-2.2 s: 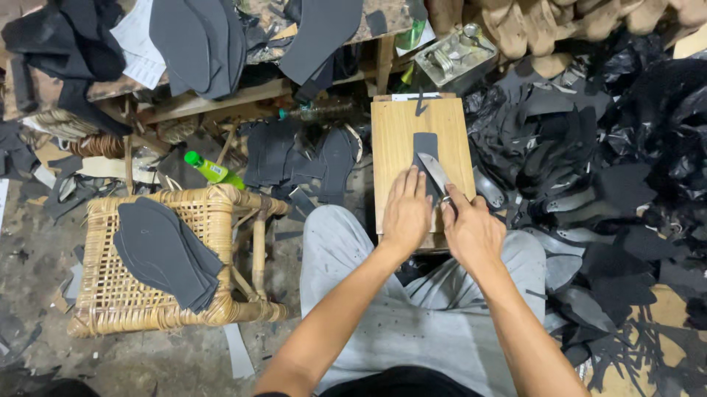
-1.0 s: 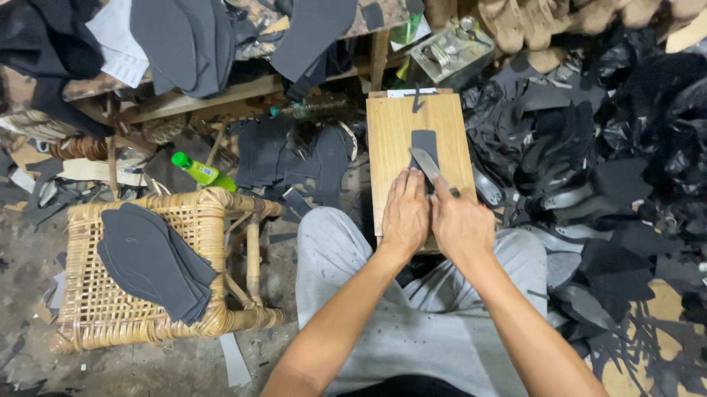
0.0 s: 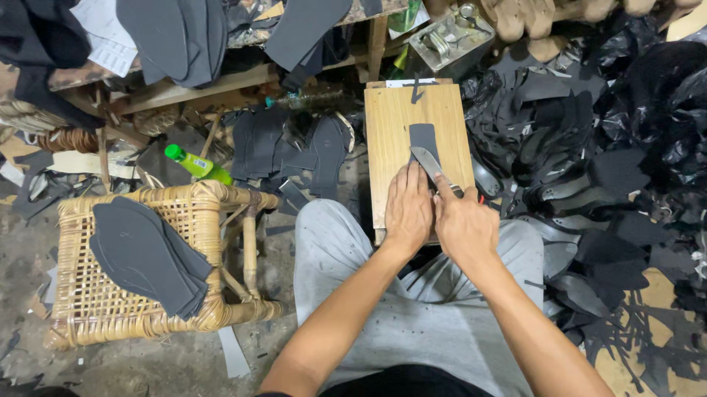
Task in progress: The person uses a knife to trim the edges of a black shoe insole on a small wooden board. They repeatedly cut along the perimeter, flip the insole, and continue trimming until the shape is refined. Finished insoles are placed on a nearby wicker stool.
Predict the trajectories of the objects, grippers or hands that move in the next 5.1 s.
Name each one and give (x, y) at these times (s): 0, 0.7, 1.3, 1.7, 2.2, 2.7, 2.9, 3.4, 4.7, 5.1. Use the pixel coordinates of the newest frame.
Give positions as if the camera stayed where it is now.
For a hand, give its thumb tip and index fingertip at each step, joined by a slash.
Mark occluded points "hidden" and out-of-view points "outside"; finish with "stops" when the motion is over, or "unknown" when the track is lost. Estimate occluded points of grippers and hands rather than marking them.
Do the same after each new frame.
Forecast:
knife with black handle: (435, 173) (429, 161) (428, 155) (426, 146) (428, 148) (444, 158) (470, 156) (459, 171) (497, 188) (455, 201)
black shoe insole: (422, 168) (421, 165) (420, 166) (420, 164) (420, 164) (421, 173) (436, 189) (452, 231) (433, 219) (410, 184)
left hand: (430, 196)/(419, 167) (430, 186)/(419, 164) (427, 192)/(418, 165) (426, 195)/(420, 162) (425, 193)/(419, 164) (421, 178)/(396, 144) (434, 179)/(423, 168) (474, 212)/(453, 185) (426, 164)/(424, 164) (425, 196)/(418, 166)
right hand: (435, 200)/(439, 177) (429, 183)/(431, 161) (429, 180)/(432, 158) (426, 167)/(427, 145) (428, 171)/(430, 149) (433, 174)/(452, 154) (448, 169)/(464, 151) (464, 186)/(449, 191) (473, 212)/(482, 184) (459, 218)/(465, 195)

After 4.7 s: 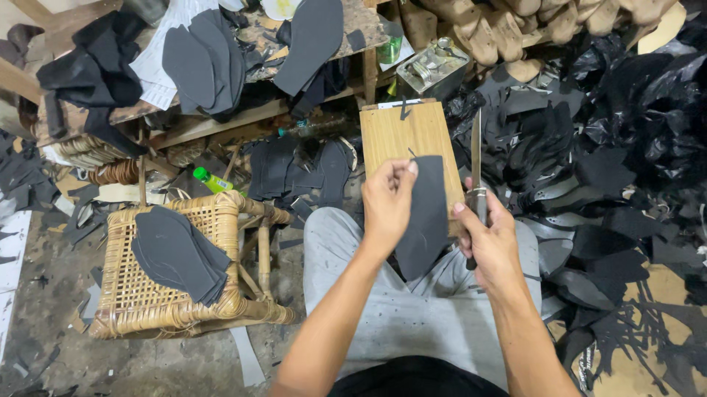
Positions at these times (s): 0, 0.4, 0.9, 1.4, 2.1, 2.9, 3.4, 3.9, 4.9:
knife with black handle: (477, 185) (447, 204) (437, 196) (434, 196) (429, 163) (434, 193) (428, 190) (436, 173) (428, 193)
black shoe insole: (423, 216) (407, 194) (408, 198) stops
left hand: (412, 168)/(411, 169) (421, 204)/(413, 178) (424, 205)/(414, 180) (425, 209)/(415, 186) (422, 207)/(415, 180) (427, 207)/(416, 184) (427, 211)/(418, 189) stops
right hand: (457, 207)/(466, 184) (451, 218)/(455, 198) (437, 218)/(441, 197) (434, 217)/(437, 198) (427, 177)/(430, 162) (434, 214)/(437, 194) (427, 214)/(430, 196) (439, 195)/(441, 178) (428, 214)/(431, 194)

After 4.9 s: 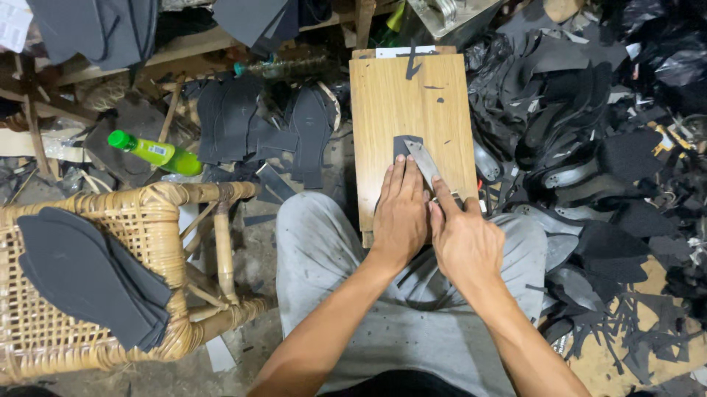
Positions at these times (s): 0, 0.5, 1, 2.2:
knife with black handle: (433, 178) (431, 126) (435, 177) (438, 179)
right hand: (432, 206)/(437, 179) (431, 146)/(435, 125) (440, 204)/(442, 178) (442, 210)/(444, 183)

